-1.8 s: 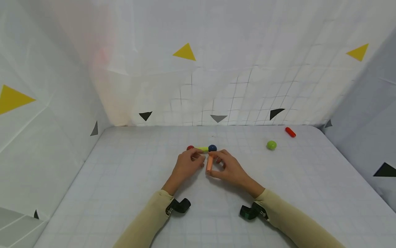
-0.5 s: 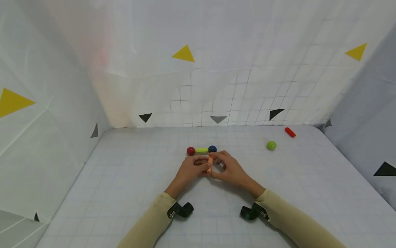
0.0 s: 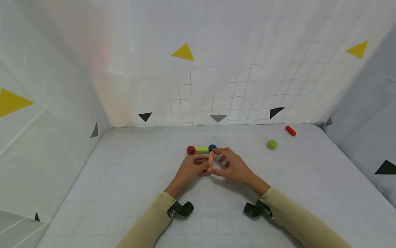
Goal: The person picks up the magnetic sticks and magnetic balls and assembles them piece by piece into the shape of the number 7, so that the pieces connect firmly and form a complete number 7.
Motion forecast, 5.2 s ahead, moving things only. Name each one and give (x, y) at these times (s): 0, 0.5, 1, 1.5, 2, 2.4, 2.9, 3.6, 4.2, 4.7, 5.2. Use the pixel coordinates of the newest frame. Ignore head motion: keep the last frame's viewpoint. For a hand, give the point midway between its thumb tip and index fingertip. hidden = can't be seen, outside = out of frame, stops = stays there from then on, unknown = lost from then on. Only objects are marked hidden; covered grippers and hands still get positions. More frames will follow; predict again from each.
right hand: (216, 161) (228, 151) (242, 144) (259, 131) (278, 124) (288, 122) (294, 130) (294, 135) stops

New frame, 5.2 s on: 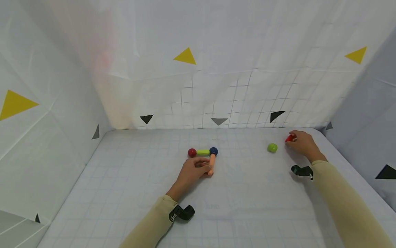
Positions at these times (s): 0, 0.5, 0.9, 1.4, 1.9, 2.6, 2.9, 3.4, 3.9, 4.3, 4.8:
red magnetic stick: (290, 138) (288, 139) (286, 137) (280, 134) (274, 132) (264, 134) (260, 136) (253, 142) (247, 147) (242, 151) (235, 156)
right hand: (294, 140) (294, 141) (291, 138) (284, 134) (278, 132) (268, 134) (264, 136) (257, 142) (251, 148) (246, 151) (239, 156)

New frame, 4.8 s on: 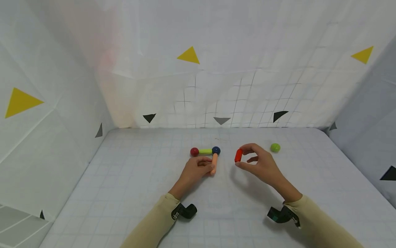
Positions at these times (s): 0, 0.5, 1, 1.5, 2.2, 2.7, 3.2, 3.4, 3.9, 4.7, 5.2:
red magnetic stick: (238, 156) (231, 163) (223, 170) (218, 176) (214, 180) (213, 181) (213, 182) (213, 182) (214, 182) (218, 180) (219, 180)
right hand: (242, 156) (235, 163) (227, 171) (222, 177) (218, 180) stops

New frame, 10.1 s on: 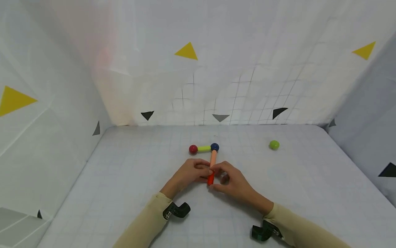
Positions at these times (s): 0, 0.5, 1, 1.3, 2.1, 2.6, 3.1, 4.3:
right hand: (215, 179) (215, 178) (221, 171) (228, 163) (240, 150) (250, 145) (260, 140) (278, 142)

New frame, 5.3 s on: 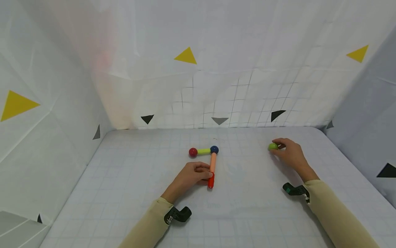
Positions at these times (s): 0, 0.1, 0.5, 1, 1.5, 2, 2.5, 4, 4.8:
green magnetic ball: (273, 147) (273, 147) (273, 147) (273, 147) (271, 146) (269, 146) (266, 146) (249, 154) (240, 160)
right hand: (277, 147) (276, 147) (278, 147) (276, 146) (275, 145) (272, 145) (269, 145) (253, 154) (244, 161)

